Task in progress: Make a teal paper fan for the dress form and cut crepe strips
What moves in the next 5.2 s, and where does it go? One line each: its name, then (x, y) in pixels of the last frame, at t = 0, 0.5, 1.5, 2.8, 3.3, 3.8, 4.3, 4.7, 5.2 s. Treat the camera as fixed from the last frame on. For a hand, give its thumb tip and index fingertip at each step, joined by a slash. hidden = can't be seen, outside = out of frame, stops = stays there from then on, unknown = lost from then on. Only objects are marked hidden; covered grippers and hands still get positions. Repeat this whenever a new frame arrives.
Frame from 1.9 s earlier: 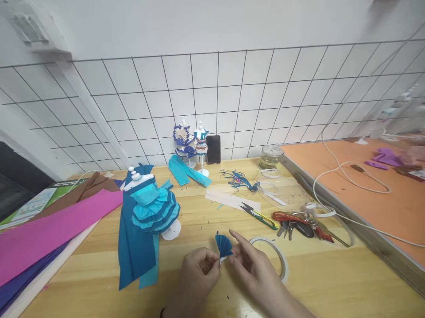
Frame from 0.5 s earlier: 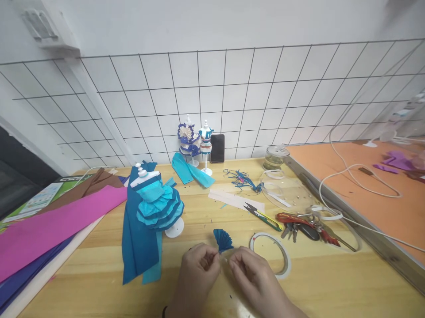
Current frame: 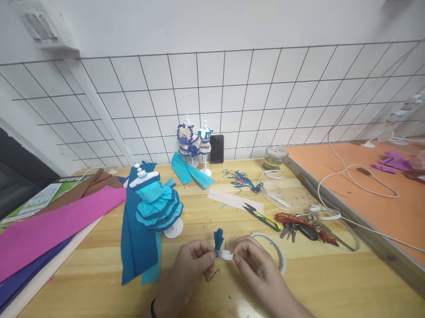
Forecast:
teal pleated paper fan: (218, 240) (223, 243) (223, 245) (231, 256) (235, 270) (237, 277) (237, 265) (234, 247) (231, 250)
left hand: (216, 256)/(215, 259) (222, 258)/(218, 264) (222, 260)/(218, 267) (225, 269)/(228, 280) (225, 284)/(231, 292) (226, 291)/(233, 298) (232, 277)/(229, 284) (231, 265)/(229, 268) (227, 263)/(222, 275)
right hand: (238, 254)/(237, 261) (231, 258)/(227, 264) (231, 264)/(231, 277) (230, 273)/(221, 278) (230, 289)/(228, 294) (231, 298)/(235, 299) (234, 281)/(232, 288) (231, 259)/(237, 270) (230, 264)/(229, 275)

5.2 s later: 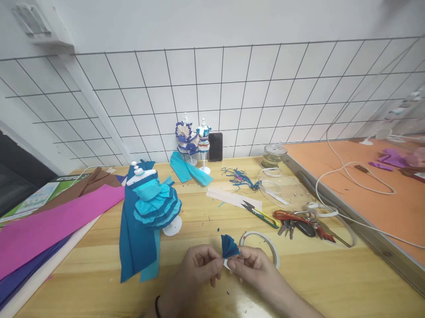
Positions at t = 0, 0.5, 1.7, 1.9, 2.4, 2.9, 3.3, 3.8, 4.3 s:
teal pleated paper fan: (229, 247) (226, 247) (221, 239) (222, 239) (229, 245) (228, 245) (231, 242) (223, 242) (217, 239)
left hand: (225, 260)/(220, 272) (223, 260)/(219, 271) (217, 251)/(213, 263) (218, 251)/(216, 262) (221, 258)/(221, 271) (224, 256)/(222, 272) (218, 251)/(225, 266) (221, 253)/(220, 262) (219, 250)/(217, 258)
right hand: (228, 261)/(227, 271) (226, 266)/(223, 264) (229, 260)/(236, 271) (233, 261)/(234, 255) (227, 261)/(224, 264) (228, 259)/(229, 265) (229, 255)/(231, 262) (227, 257)/(223, 253) (227, 256)/(229, 264)

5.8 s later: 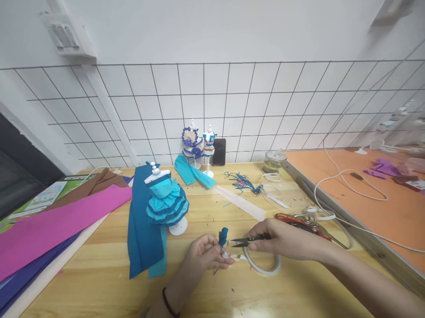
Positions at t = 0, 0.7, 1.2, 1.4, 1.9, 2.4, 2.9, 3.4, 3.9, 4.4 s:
teal pleated paper fan: (223, 238) (234, 255) (224, 239) (214, 228) (209, 225) (202, 221) (214, 230) (217, 235) (224, 254) (227, 260)
white double-sided tape roll: (262, 255) (262, 255) (262, 255) (262, 255) (262, 253) (274, 258) stops
yellow thread snips with black blades: (254, 238) (245, 256) (243, 252) (250, 221) (247, 215) stops
left hand: (225, 244)/(218, 248) (234, 264)/(226, 263) (225, 245)/(219, 250) (217, 233)/(212, 241) (212, 229)/(206, 237) (207, 228)/(203, 234) (216, 240)/(217, 244) (216, 246)/(219, 257) (221, 266)/(227, 277) (222, 275)/(228, 283)
right hand: (251, 248)/(251, 253) (245, 266)/(249, 271) (247, 261)/(247, 268) (245, 227)/(243, 229) (245, 248)/(248, 250) (269, 274)/(266, 274) (223, 250)/(220, 256) (219, 248)/(217, 251) (224, 277)/(219, 277) (226, 287)/(224, 283)

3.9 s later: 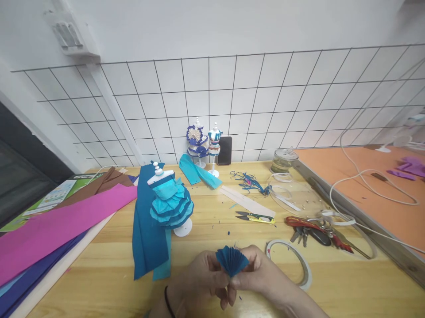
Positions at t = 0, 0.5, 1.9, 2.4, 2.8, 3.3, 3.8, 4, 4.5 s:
teal pleated paper fan: (232, 261) (235, 269) (229, 235) (224, 239) (217, 232) (220, 232) (220, 234) (222, 234) (228, 226)
left hand: (228, 276)/(234, 286) (229, 286)/(235, 293) (228, 250)/(230, 250) (228, 248)/(227, 250) (223, 242)/(223, 246) (230, 248)/(229, 242) (220, 241)/(217, 234) (226, 247)/(223, 236) (220, 243)/(214, 227)
right hand: (232, 288)/(226, 287) (235, 301)/(231, 294) (231, 249)/(234, 257) (227, 251)/(230, 258) (224, 254)/(226, 251) (232, 247)/(230, 249) (231, 249)/(230, 257) (230, 245)/(232, 255) (234, 239)/(233, 246)

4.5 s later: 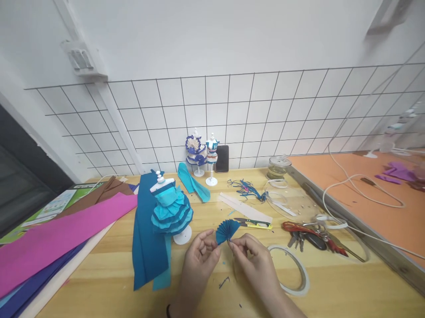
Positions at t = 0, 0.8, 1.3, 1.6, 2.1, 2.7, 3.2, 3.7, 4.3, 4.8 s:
teal pleated paper fan: (226, 231) (221, 196) (206, 185) (205, 186) (199, 189) (193, 199) stops
mini dress form with teal ruffled dress: (171, 208) (171, 208) (171, 212) (173, 229) (192, 235) (183, 233) (182, 234) (180, 233) (179, 232) (174, 231)
left hand: (219, 248)/(213, 233) (148, 190)/(138, 176) (161, 175)/(159, 176) (162, 178)/(164, 174) (175, 190)/(177, 189) (172, 195)/(175, 195) (172, 196)/(172, 196) (169, 192)/(169, 195) (168, 192)/(166, 195) (167, 191)/(161, 196)
right hand: (233, 244)/(232, 251) (218, 209)/(219, 210) (200, 195)/(203, 203) (199, 197)/(201, 202) (193, 202)/(197, 207) (186, 213)/(187, 221) (183, 210)/(185, 222) (189, 212)/(189, 212) (185, 209)/(185, 214) (189, 210)/(188, 220)

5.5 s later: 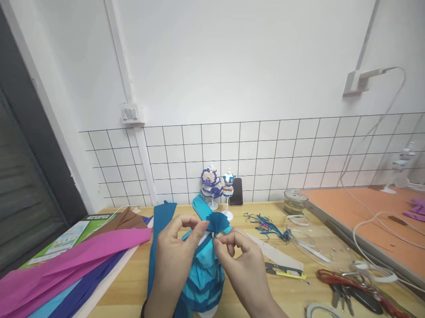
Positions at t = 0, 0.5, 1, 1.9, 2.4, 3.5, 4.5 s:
mini dress form with teal ruffled dress: (203, 275) (205, 272) (204, 273) (203, 271) (203, 271) (205, 270) (206, 267)
left hand: (205, 222)/(199, 227) (202, 220)/(199, 228) (199, 219)/(197, 230) (198, 218)/(200, 225) (199, 218)/(199, 225) (207, 226)/(198, 215) (207, 224)/(202, 223)
right hand: (217, 238)/(221, 254) (214, 238)/(219, 254) (211, 240)/(216, 256) (212, 237)/(216, 251) (210, 237)/(214, 249) (211, 236)/(214, 248) (213, 232)/(218, 247)

